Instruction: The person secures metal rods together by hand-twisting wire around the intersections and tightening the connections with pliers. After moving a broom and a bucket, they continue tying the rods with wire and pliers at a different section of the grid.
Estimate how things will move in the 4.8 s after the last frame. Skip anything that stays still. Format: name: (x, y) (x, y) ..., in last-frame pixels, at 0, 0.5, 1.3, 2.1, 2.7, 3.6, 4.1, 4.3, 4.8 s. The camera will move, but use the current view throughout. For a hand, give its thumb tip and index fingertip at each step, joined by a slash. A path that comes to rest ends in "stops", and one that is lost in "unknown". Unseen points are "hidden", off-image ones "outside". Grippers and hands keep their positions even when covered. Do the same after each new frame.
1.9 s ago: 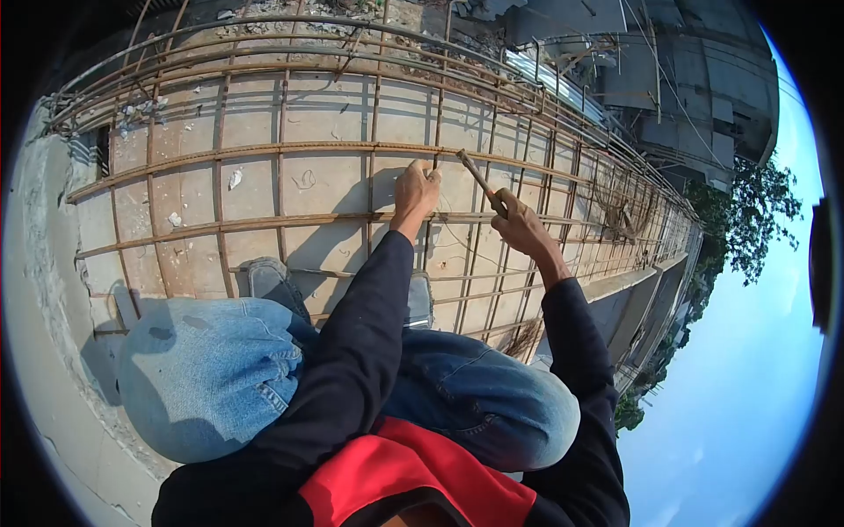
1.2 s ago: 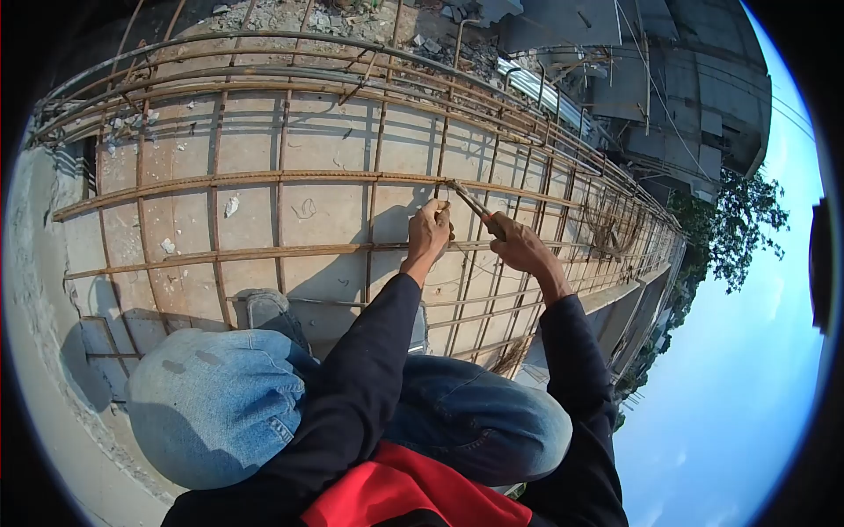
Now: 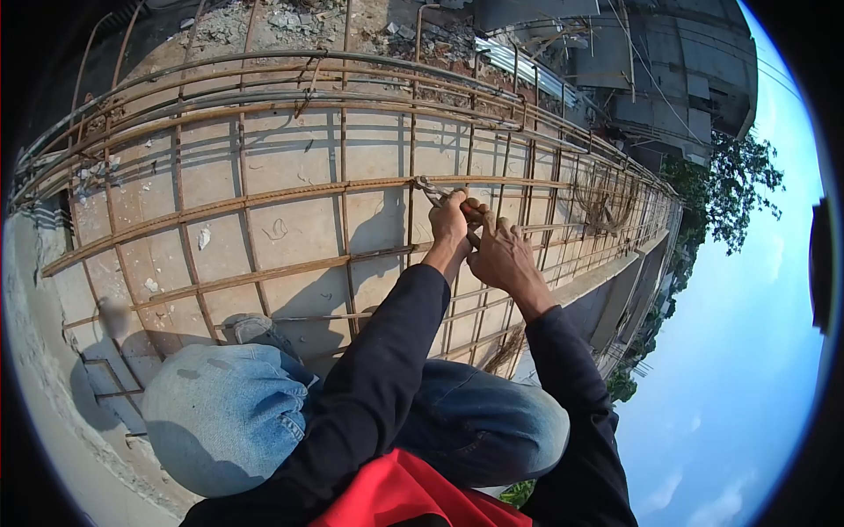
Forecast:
metal pliers with orange-banded handles: (455, 220) (452, 227) (463, 225) (467, 226) (426, 207) (440, 257) (453, 266) (469, 254) (465, 264)
thin piece of tie wire: hidden hidden hidden hidden (480, 250) (428, 271) (393, 285) (350, 312) (368, 497)
left hand: (461, 194)/(468, 196) (432, 188)/(455, 192) (436, 182)/(446, 182) (449, 179)/(459, 203) (452, 206)/(445, 201) (454, 247)/(447, 249) (409, 204)/(396, 193) (410, 172)/(387, 155) (504, 372)/(477, 292)
right hand: (469, 250)/(482, 218) (466, 255)/(457, 261) (466, 258)/(476, 261) (492, 259)/(495, 248) (526, 292)/(504, 280) (440, 299)/(453, 268) (475, 301)/(458, 272) (476, 281)/(472, 259) (603, 279)/(619, 244)

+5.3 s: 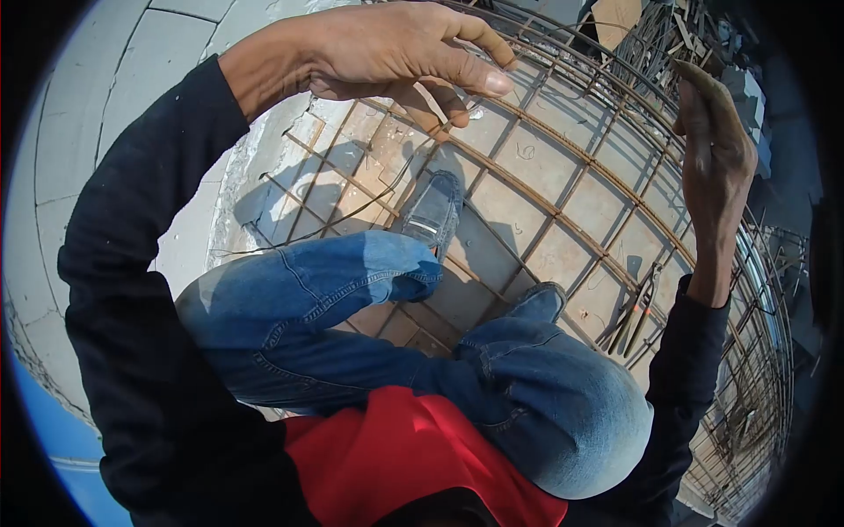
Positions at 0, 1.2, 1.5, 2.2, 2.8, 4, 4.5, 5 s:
thin piece of tie wire: (385, 192) (403, 100) (335, 119) (266, 147) hidden hidden hidden hidden
left hand: (505, 102)/(503, 66) (361, 47)/(378, 52) (215, 82)/(235, 72) (207, 120)/(212, 113) (118, 119)/(132, 102) (448, 80)/(428, 85) unknown
right hand: (679, 93)/(673, 70) (454, 115)/(444, 90) (325, 75)/(351, 78) (271, 163)/(286, 163) (647, 208)/(664, 196) (647, 319)/(671, 306) unknown

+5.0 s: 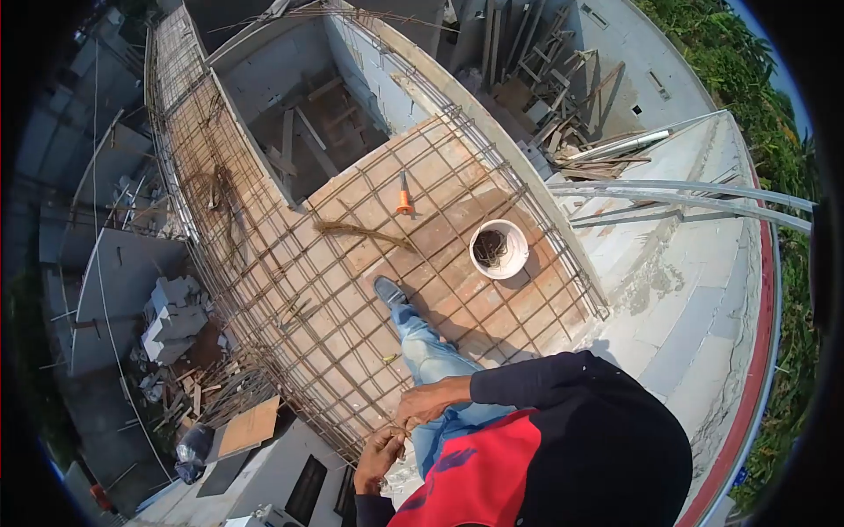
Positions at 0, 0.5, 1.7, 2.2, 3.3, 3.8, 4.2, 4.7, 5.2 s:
white plastic bucket: (498, 249) (498, 249) (498, 249) (498, 249) (498, 249) (498, 249) (498, 249) (495, 250) (544, 306)
left hand: (401, 437)/(407, 438) (455, 403)/(461, 400) (522, 316)/(521, 318) (468, 424)/(469, 420) (436, 414)/(439, 411) (464, 396)/(462, 394) (478, 386)/(476, 385) (474, 400)/(473, 403) (471, 400)/(470, 402)
right hand: (414, 428)/(411, 427) (468, 390)/(463, 390) (545, 288)/(538, 286) (570, 272)/(568, 273) (532, 278)/(529, 279) (544, 287)/(540, 287) (530, 275)/(536, 271) (512, 268)/(515, 269) (537, 333)/(535, 334)

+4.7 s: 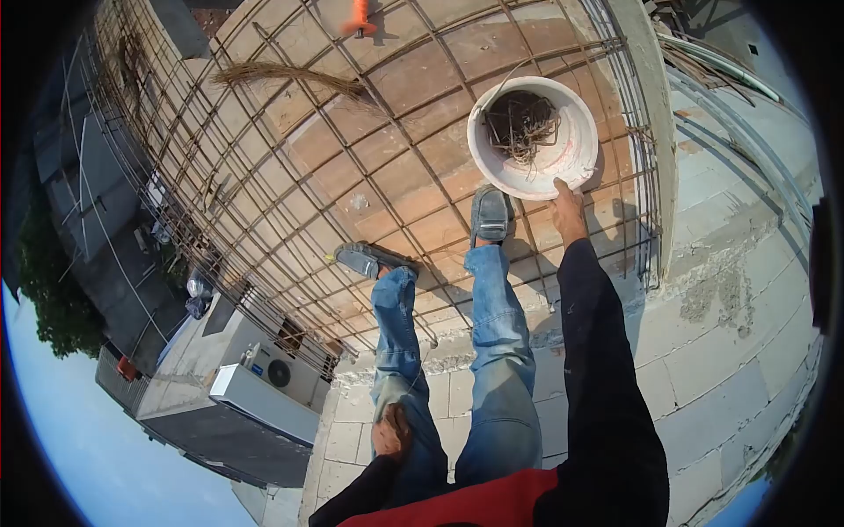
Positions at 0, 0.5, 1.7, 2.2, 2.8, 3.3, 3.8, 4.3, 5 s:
thin piece of tie wire: hidden hidden (315, 242) (323, 265) (351, 183) (385, 207) (296, 254) (296, 240) (295, 231)
white plastic bucket: (531, 137) (582, 260) hidden hidden hidden hidden hidden hidden hidden
left hand: (400, 411)/(400, 407) (396, 408)/(397, 406) (307, 241)/(311, 238) (307, 265)/(309, 259) (347, 211)/(339, 201) (361, 219)/(357, 218) (302, 272)/(301, 275) (307, 262)/(299, 265) (306, 253)/(301, 253)
right hand: (554, 179)/(559, 178) (555, 284)/(552, 281) (448, 130)/(457, 117) (454, 140)/(467, 132) (455, 143)/(464, 134) (459, 146)/(468, 138) stops

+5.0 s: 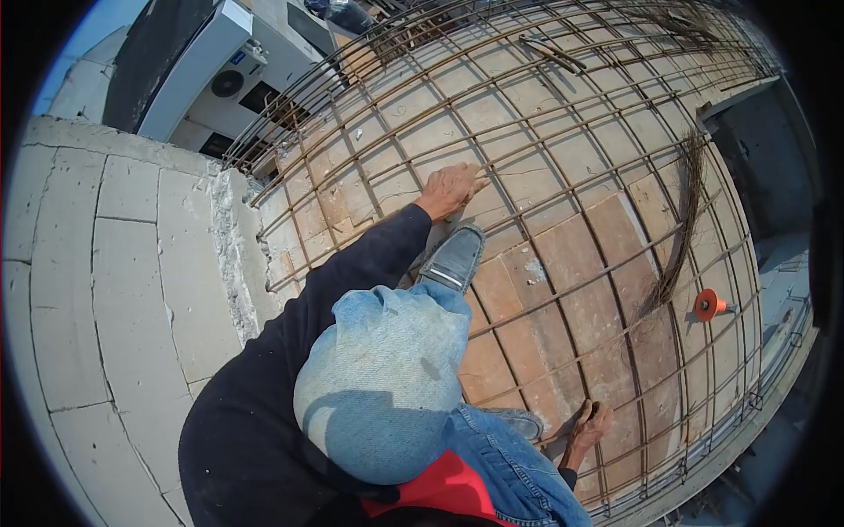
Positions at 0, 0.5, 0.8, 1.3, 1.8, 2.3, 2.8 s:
thin piece of tie wire: (518, 174) (538, 198) (549, 228) (557, 350) (550, 341) (563, 352) (566, 354)
left hand: (478, 180)/(473, 169) (502, 209)/(491, 202) (520, 219)/(504, 210) (536, 329)/(532, 325) (523, 321)/(520, 320) (541, 340)/(539, 337) (539, 338)/(534, 339)
right hand: (590, 403)/(595, 405) (591, 404)/(596, 406) (592, 405)/(598, 407) (590, 402)/(599, 405) (588, 402)/(597, 404) (590, 401)/(599, 401) (592, 372)/(596, 363)

